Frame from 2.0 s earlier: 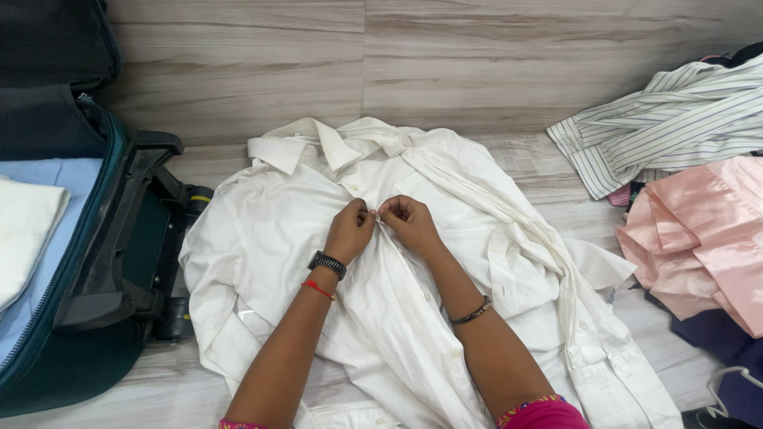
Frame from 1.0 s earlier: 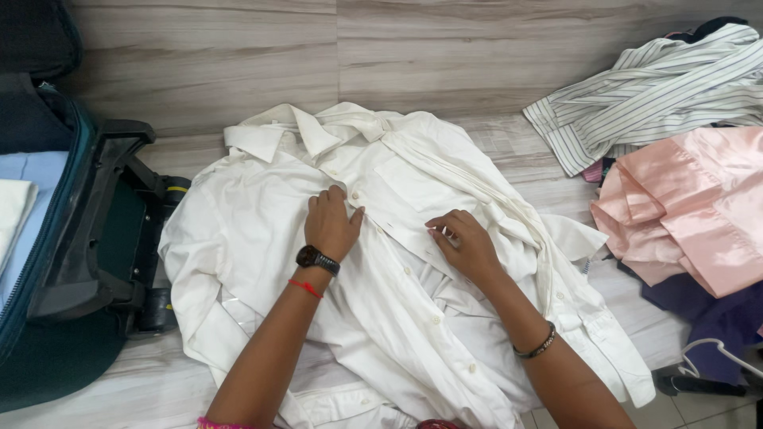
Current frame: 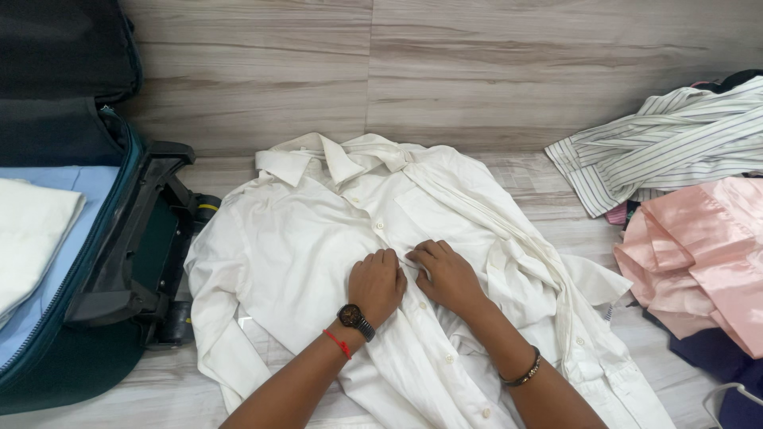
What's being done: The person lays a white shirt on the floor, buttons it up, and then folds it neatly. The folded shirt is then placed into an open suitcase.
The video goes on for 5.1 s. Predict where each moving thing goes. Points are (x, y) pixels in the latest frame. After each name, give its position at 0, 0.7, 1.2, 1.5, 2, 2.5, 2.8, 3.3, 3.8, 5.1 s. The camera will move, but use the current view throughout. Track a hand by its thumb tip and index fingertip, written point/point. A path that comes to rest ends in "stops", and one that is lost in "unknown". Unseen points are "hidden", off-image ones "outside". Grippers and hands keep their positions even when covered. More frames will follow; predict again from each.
left hand: (400, 270)/(393, 267) (403, 269)/(394, 271) (405, 269)/(395, 272) (409, 263)/(403, 267) (410, 273)/(407, 276) (405, 270)/(403, 272) (409, 268)/(405, 273) (406, 265)/(408, 270) (406, 258)/(406, 267) (398, 243)/(387, 232)
right hand: (422, 274)/(411, 257) (417, 262)/(423, 251) (419, 263)/(421, 257) (421, 262)/(424, 253) (417, 264)/(425, 258) (416, 270)/(418, 263) (416, 269)/(412, 267) (416, 268)/(417, 266) (418, 264)/(416, 261) (414, 246)/(414, 239)

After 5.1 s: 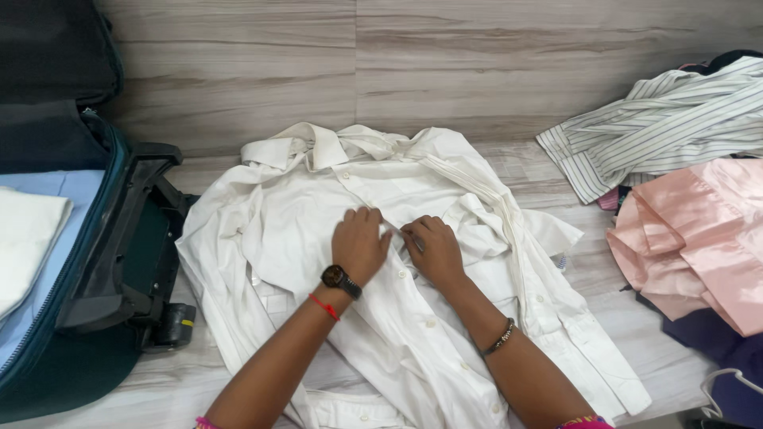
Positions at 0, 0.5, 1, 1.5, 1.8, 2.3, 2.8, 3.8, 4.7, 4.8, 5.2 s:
left hand: (389, 235)/(377, 224) (388, 246)/(374, 249) (396, 242)/(393, 244) (393, 238)/(391, 240) (391, 236)/(391, 236) (392, 233)/(389, 239) (388, 229)/(376, 235) (406, 270)/(399, 263) (393, 269)/(390, 260) stops
right hand: (405, 237)/(404, 230) (401, 238)/(407, 233) (400, 235)/(405, 229) (401, 235)/(402, 232) (406, 234)/(401, 235) (398, 241)/(402, 238) (406, 233)/(399, 231) (479, 250)/(494, 245) (494, 308)/(506, 300) (487, 315)/(497, 305) (559, 261)/(576, 250)

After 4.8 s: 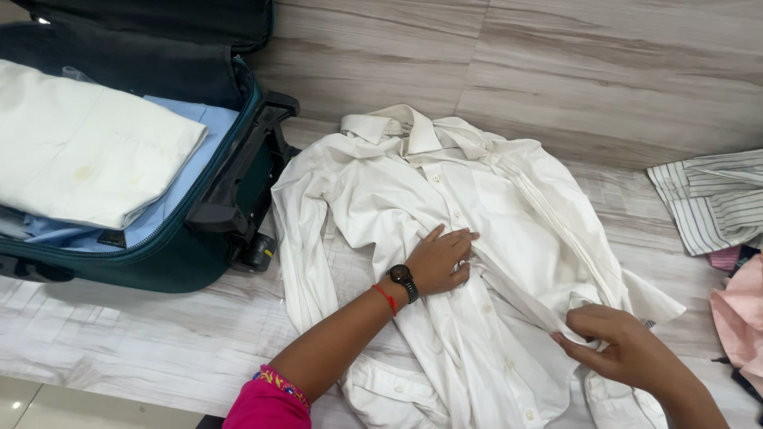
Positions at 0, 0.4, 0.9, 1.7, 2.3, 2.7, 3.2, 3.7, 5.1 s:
left hand: (465, 267)/(465, 258) (465, 265)/(464, 254) (465, 263)/(460, 258) (464, 279)/(447, 276) (484, 300)/(470, 295) (490, 306)/(474, 302) (492, 315)/(484, 319) (490, 307)/(485, 309) (443, 260)/(427, 223)
right hand: (557, 342)/(571, 335) (661, 310)/(687, 304) outside (470, 255)/(480, 255) (486, 276)/(494, 274) (512, 300)/(519, 305) (503, 316)/(505, 306) (500, 310)/(502, 306) (517, 279)/(525, 257)

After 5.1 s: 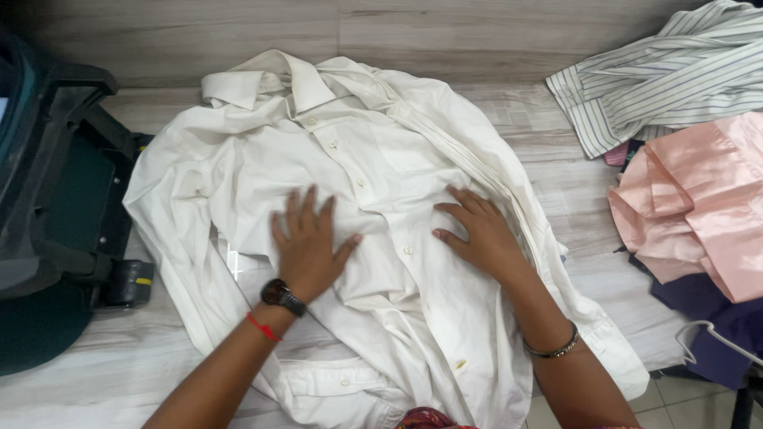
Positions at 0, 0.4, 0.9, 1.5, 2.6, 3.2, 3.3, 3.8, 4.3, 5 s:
white button-up shirt: (379, 229) (382, 212) (381, 230) (385, 225) stops
left hand: (357, 235)/(329, 199) (292, 164)/(282, 127) (356, 185)/(350, 183) (379, 214)/(370, 213) (385, 219)/(381, 221) (384, 214)/(383, 224) (384, 212)/(386, 223) (386, 215)/(384, 215) (401, 254)/(387, 255) (409, 260)/(399, 264)
right hand: (436, 234)/(440, 209) (431, 171)/(435, 140) (388, 228)/(413, 226) (403, 216)/(409, 213) (398, 224)/(394, 218) (392, 223)/(396, 219) (391, 223)/(394, 219) (380, 254)/(407, 237) (426, 248)/(423, 245) (429, 259)/(430, 260)

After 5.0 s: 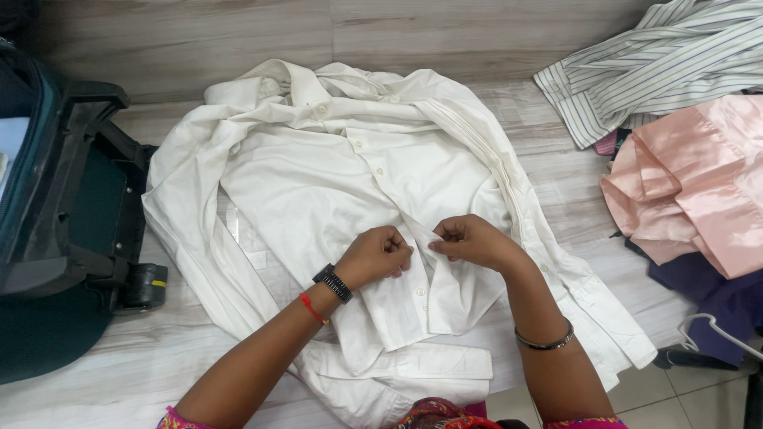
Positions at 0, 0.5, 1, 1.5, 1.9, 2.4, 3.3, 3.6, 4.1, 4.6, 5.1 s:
white button-up shirt: (384, 217) (386, 217) (383, 217) (385, 218) (382, 216) (383, 215) (385, 218) (385, 222) (354, 242) (373, 265) (378, 264)
left hand: (412, 250)/(402, 255) (418, 248)/(413, 254) (416, 238)/(406, 242) (428, 245)/(415, 248) (421, 238)/(412, 243) (414, 234)/(408, 238) (421, 238)/(414, 244) (353, 254)/(360, 220) (257, 193)/(240, 156) (261, 352)/(280, 331) (240, 232)/(228, 213)
right hand: (431, 249)/(432, 250) (435, 244)/(438, 244) (445, 228)/(450, 229) (433, 242)/(437, 231) (426, 242)/(429, 232) (434, 239)/(426, 243) (429, 226)/(429, 229) (429, 243)/(419, 215) (400, 154)/(403, 132) (435, 201)/(449, 198) (411, 157)/(414, 151)

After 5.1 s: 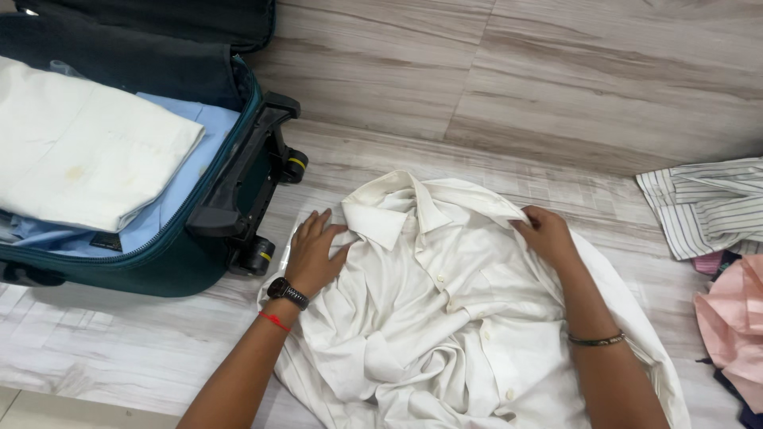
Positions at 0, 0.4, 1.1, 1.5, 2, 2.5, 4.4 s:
white button-up shirt: (459, 316) (448, 326) (467, 309) (455, 335) (451, 330) (452, 325) (645, 263)
left hand: (346, 248)/(342, 229) (336, 229)/(328, 228) (317, 214)/(319, 211) (352, 247)/(335, 243) (346, 245)/(348, 242) (323, 217)/(325, 219) (425, 27)/(431, 34)
right hand: (513, 223)/(516, 218) (574, 229)/(569, 229) (666, 187)/(657, 197) (578, 235)/(586, 235) (543, 244)/(542, 237) (557, 245)/(563, 229) outside

